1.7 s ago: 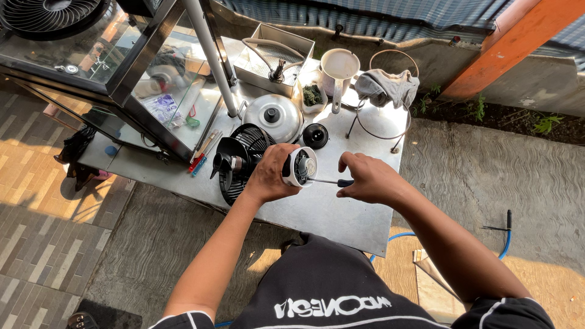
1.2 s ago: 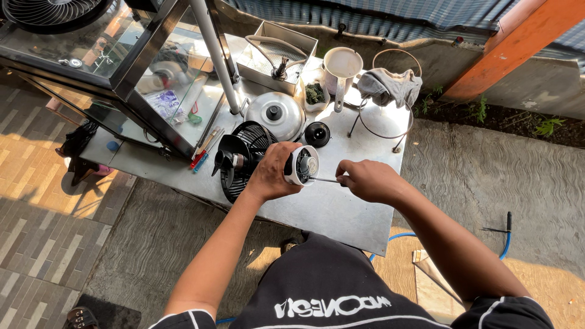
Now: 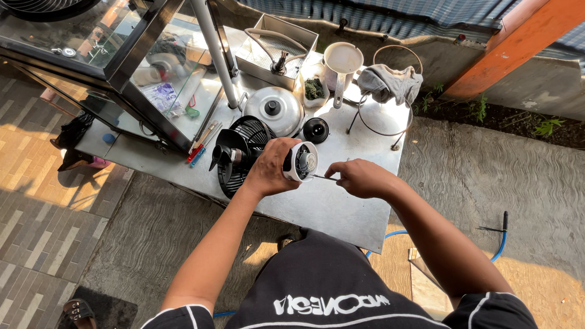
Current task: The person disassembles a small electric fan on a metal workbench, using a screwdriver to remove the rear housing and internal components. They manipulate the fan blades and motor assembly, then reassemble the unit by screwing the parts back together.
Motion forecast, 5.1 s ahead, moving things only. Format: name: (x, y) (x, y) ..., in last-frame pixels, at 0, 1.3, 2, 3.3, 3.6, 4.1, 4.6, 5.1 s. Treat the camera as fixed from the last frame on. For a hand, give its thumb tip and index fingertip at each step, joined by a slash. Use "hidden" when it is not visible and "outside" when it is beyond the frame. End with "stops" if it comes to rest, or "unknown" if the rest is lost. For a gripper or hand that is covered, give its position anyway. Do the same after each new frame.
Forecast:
dark-handled screwdriver: (346, 182) (365, 196) (333, 168) (326, 181) (333, 180) (337, 186) (333, 186) (332, 182)
round black inner fan plate: (305, 161) (307, 162) (299, 163) (292, 161) (304, 161) stops
left hand: (300, 179)/(299, 141) (302, 179)/(301, 142) (294, 181)/(294, 141) (288, 180)/(284, 141) (298, 179)/(297, 141) stops
right hand: (339, 184)/(330, 178) (355, 180)/(359, 172) (331, 181)/(322, 159) (331, 180)/(305, 172) (336, 187)/(314, 172) (333, 189)/(325, 187) (339, 187)/(320, 177) (337, 182)/(327, 173)

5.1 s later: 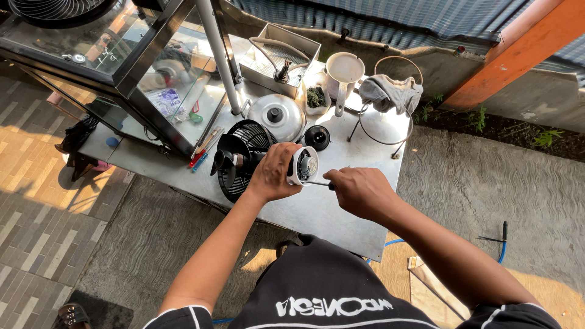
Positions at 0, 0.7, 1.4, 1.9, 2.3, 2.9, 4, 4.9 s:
dark-handled screwdriver: (334, 186) (332, 184) (332, 186) (334, 187) (334, 189) (335, 187) (337, 183) (364, 175)
right hand: (338, 185)/(328, 177) (327, 193)/(324, 168) (327, 196)/(328, 170) (332, 182)/(335, 180) (329, 187)/(332, 181) (329, 201)/(331, 180) (329, 182)/(325, 178) (360, 175)/(356, 173)

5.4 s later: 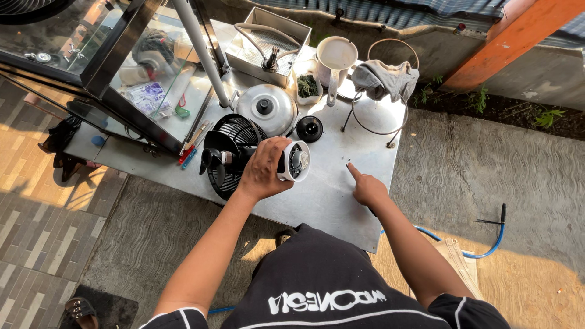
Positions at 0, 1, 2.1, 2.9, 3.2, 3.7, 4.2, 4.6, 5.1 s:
dark-handled screwdriver: (362, 190) (359, 190) (328, 209) stops
round black inner fan plate: (298, 161) (297, 160) (299, 164) (323, 161) (319, 160) (321, 153) (293, 160) (289, 160) (286, 159)
right hand: (362, 188)/(350, 164) (350, 184)/(351, 178) (307, 178)/(303, 155) (312, 172)/(321, 154) (314, 169)/(323, 160) (309, 172)/(303, 156) (291, 182)/(282, 154) (286, 188)/(283, 154) (289, 169)/(290, 153)

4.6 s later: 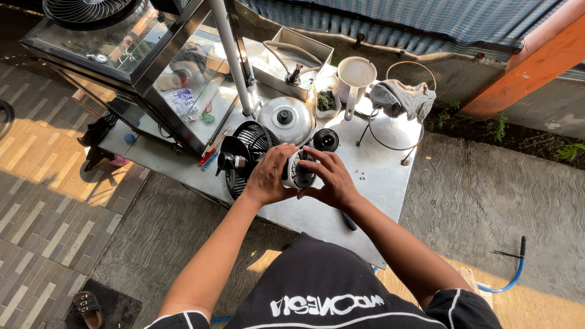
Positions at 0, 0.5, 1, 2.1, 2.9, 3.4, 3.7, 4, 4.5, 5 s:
small black fan with white housing: (263, 164) (263, 164) (257, 165) (251, 164) (253, 165) (253, 166) (255, 166) (255, 166) (262, 160) (269, 159)
dark-handled screwdriver: (346, 218) (346, 218) (346, 218) (346, 218) (346, 218) (346, 218) (346, 218) (346, 218) (340, 205) (361, 194)
round black inner fan plate: (304, 169) (301, 168) (292, 168) (266, 174) (267, 175) (269, 175) (273, 175) (271, 175) (281, 169) (289, 168)
left hand: (305, 191)/(296, 149) (298, 186)/(295, 149) (293, 185)/(282, 148) (281, 189)/(249, 152) (283, 189)/(252, 153) (285, 188)/(255, 155) (286, 188)/(256, 155) (287, 188)/(257, 155) (294, 183)/(267, 150) (299, 181)/(276, 147)
right hand: (300, 197)/(300, 162) (304, 178)/(306, 162) (293, 175)/(292, 162) (271, 182)/(266, 168) (272, 183)/(267, 170) (293, 171)/(293, 143) (279, 182)/(280, 149) (298, 173)/(296, 147) (338, 206)/(351, 198) (358, 199)/(364, 196)

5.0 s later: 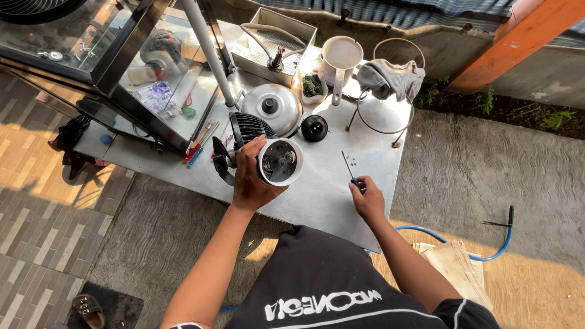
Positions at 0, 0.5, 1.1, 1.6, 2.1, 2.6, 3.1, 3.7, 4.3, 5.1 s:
small black fan with white housing: (258, 154) (258, 156) (259, 155) (259, 154) (257, 154) (244, 152) (233, 148) (235, 149) (234, 146) (233, 145)
dark-handled screwdriver: (355, 180) (377, 170) (383, 154) (379, 154) (369, 135) (310, 131) (268, 128) (259, 119) (255, 115) (255, 114)
round black inner fan plate: (279, 162) (280, 164) (281, 164) (280, 163) (280, 163) (260, 156) (245, 151) (242, 147) (241, 142) (239, 140)
left hand: (290, 173)/(263, 141) (293, 177)/(266, 145) (293, 177)/(267, 145) (291, 178)/(266, 143) (291, 177)/(264, 143) (276, 170)/(238, 138) (262, 169)/(227, 149) (258, 166)/(233, 138) (257, 160)/(230, 132) (255, 159)/(226, 131)
right hand: (351, 185)/(357, 182) (388, 164)/(399, 157) (382, 150)/(399, 149) (380, 150)/(394, 148) (382, 133)/(393, 123) (330, 125)/(339, 108) (296, 118)/(305, 100) (289, 111)/(297, 98) stops

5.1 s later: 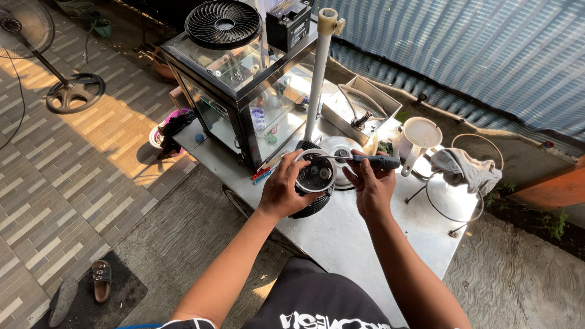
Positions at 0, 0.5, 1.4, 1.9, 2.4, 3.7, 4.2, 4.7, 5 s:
dark-handled screwdriver: (356, 160) (355, 161) (354, 161) (356, 160) (353, 165) (350, 163) (347, 160) (337, 156) (335, 160)
left hand: (323, 195)/(307, 163) (305, 164)/(306, 157) (307, 161)/(305, 161) (311, 163)/(308, 159) (317, 166)/(316, 161) stops
right hand: (366, 161)/(376, 153) (364, 163)/(372, 156) (362, 162)/(371, 154) (364, 161)/(375, 150) (353, 171)/(362, 158) (342, 165)/(354, 154) (339, 162)/(350, 150) (333, 163)/(345, 135) (342, 164)/(336, 143)

